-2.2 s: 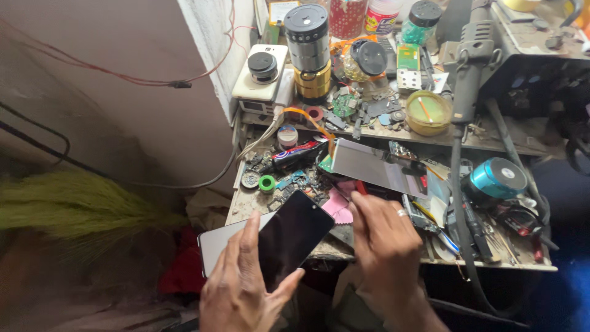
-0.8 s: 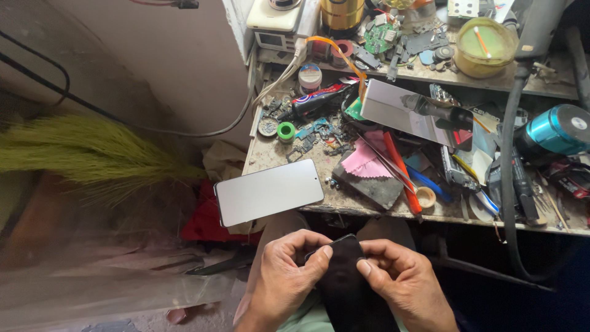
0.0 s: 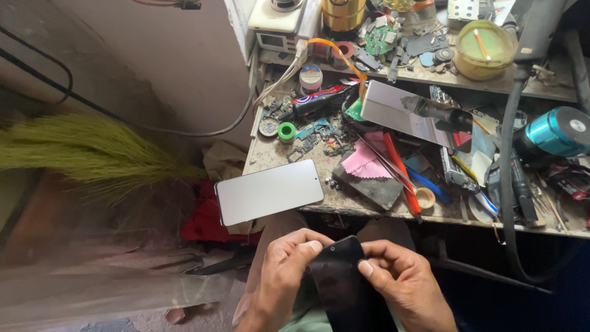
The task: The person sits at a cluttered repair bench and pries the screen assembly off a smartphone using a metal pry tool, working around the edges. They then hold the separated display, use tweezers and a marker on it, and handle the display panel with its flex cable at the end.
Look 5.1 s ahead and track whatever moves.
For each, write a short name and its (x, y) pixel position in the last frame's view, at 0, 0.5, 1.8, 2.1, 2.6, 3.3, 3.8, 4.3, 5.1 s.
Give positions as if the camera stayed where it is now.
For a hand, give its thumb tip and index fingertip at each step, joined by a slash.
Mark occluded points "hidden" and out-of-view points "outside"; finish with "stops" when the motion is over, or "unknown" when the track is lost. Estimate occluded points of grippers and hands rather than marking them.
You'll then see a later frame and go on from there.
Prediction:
black phone display panel: (349, 290) (350, 290) (349, 291) (351, 291) (347, 291) (346, 291) (344, 293) (338, 291) (336, 298)
metal tweezers: (386, 163) (386, 163) (386, 163) (386, 163) (386, 163) (386, 163) (386, 163) (386, 163) (418, 176)
left hand: (317, 246)/(332, 251) (323, 251)/(331, 254) (323, 248)/(328, 255) (320, 248)/(328, 255) (326, 251)/(326, 258) (319, 253)/(329, 255) (323, 257)/(333, 254) (335, 266)/(334, 242) (315, 256)/(331, 250)
right hand: (364, 267)/(356, 252) (365, 268)/(356, 252) (362, 269)/(355, 253) (364, 269)/(355, 253) (365, 269)/(355, 254) (363, 271)/(355, 254) (363, 272)/(355, 256) (400, 222)/(408, 208) (424, 209)/(424, 182)

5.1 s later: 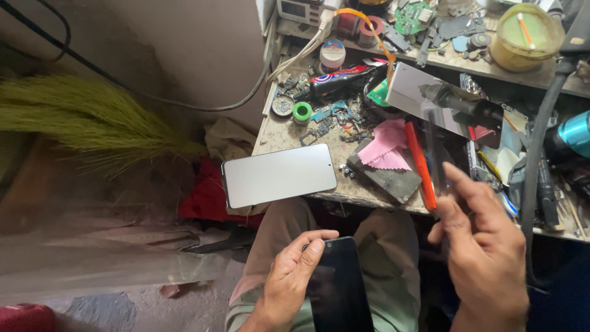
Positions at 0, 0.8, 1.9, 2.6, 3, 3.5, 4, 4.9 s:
black phone display panel: (338, 289) (340, 298) (340, 299) (339, 298) (339, 299) (341, 297) (341, 297) (350, 300)
metal tweezers: (437, 171) (399, 287) (397, 286) (396, 287) (397, 287) (400, 284) (397, 283) (402, 293)
left hand: (320, 245)/(336, 240) (325, 255)/(337, 260) (327, 258)/(338, 264) stops
right hand: (440, 206)/(442, 177) (356, 271)/(362, 262) (354, 272)/(360, 263) (353, 272)/(359, 263) (354, 273)/(360, 263) (357, 271)/(363, 261) (355, 270)/(361, 260) (367, 278)/(370, 259)

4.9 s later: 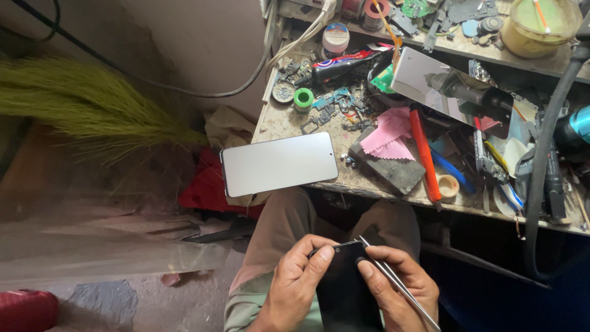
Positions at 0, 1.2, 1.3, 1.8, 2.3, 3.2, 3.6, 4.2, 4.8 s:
black phone display panel: (348, 291) (363, 278) (363, 278) (361, 280) (358, 279) (358, 279) (358, 278) (356, 271) (355, 270)
metal tweezers: (400, 285) (429, 264) (429, 264) (425, 266) (421, 265) (422, 265) (422, 265) (418, 261) (417, 259)
left hand: (327, 250)/(337, 253) (324, 228)/(321, 216) (331, 231)/(329, 217) (352, 234)/(343, 225) (351, 231)/(340, 229) (341, 236)/(340, 226) (341, 237)/(338, 221) (339, 240)/(342, 232) (339, 238)/(339, 232)
right hand: (366, 270)/(369, 251) (390, 241)/(402, 224) (390, 242)/(401, 225) (386, 243)/(398, 226) (383, 244)/(395, 225) (383, 243)/(395, 226) (384, 242)/(395, 225) (381, 238)/(389, 220) (385, 236)/(393, 217)

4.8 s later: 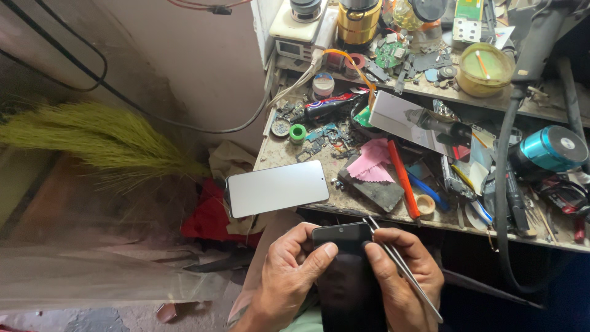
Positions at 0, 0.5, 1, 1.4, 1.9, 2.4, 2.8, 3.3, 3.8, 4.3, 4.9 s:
black phone display panel: (348, 279) (326, 273) (321, 271) (323, 273) (329, 261) (335, 259) (335, 262) (334, 261) (334, 260) (336, 257) (335, 262)
metal tweezers: (404, 269) (398, 173) (379, 165) stops
left hand: (332, 248)/(332, 244) (310, 241)/(307, 241) (306, 242)/(306, 239) (308, 245)/(308, 244) (315, 236)/(317, 229) (322, 230)/(322, 223) (318, 228)/(323, 219) (318, 228)/(322, 217) (316, 230)/(322, 220) stops
right hand: (374, 248)/(380, 231) (390, 194)/(408, 204) (380, 175)/(392, 169) (385, 186)/(393, 180) (361, 240)/(358, 235) (369, 235)/(362, 231) stops

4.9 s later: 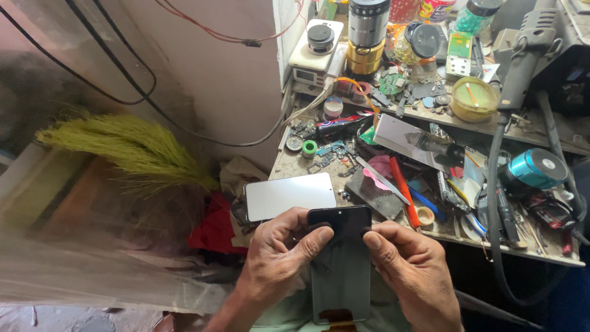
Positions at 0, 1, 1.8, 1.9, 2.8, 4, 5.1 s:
black phone display panel: (341, 265) (341, 267) (338, 265) (339, 265) (339, 279) (339, 288) (339, 289)
left hand: (326, 235)/(330, 228) (328, 235)/(329, 231) (325, 237)/(329, 229) (324, 238)/(329, 229) (321, 242)/(329, 231) (323, 254)/(329, 249) (324, 255)/(329, 250)
right hand: (372, 240)/(364, 235) (372, 239)/(364, 235) (373, 240)/(365, 236) (373, 241)/(364, 236) (366, 245)/(358, 247) (365, 262)/(357, 266) (365, 264)/(358, 266)

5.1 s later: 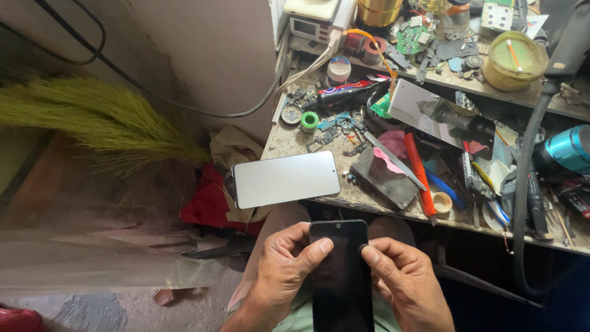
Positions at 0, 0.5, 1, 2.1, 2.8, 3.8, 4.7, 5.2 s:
black phone display panel: (342, 279) (344, 271) (347, 274) (320, 269) (319, 271) (328, 273) stops
metal tweezers: (395, 161) (395, 161) (395, 161) (395, 161) (413, 158) (419, 241) (408, 244) (409, 244)
left hand: (328, 246)/(333, 239) (335, 239)/(338, 228) (334, 239)/(327, 229) (318, 249)/(321, 230) (321, 246)/(323, 236) (331, 254)/(330, 250) (334, 258)/(331, 254) (334, 259)/(332, 251)
right hand: (370, 251)/(362, 252) (381, 245)/(375, 243) (385, 247)/(376, 247) (438, 202)/(445, 192) (426, 188)/(431, 167) (367, 233)/(368, 223) (356, 234)/(355, 225) (357, 234)/(357, 225)

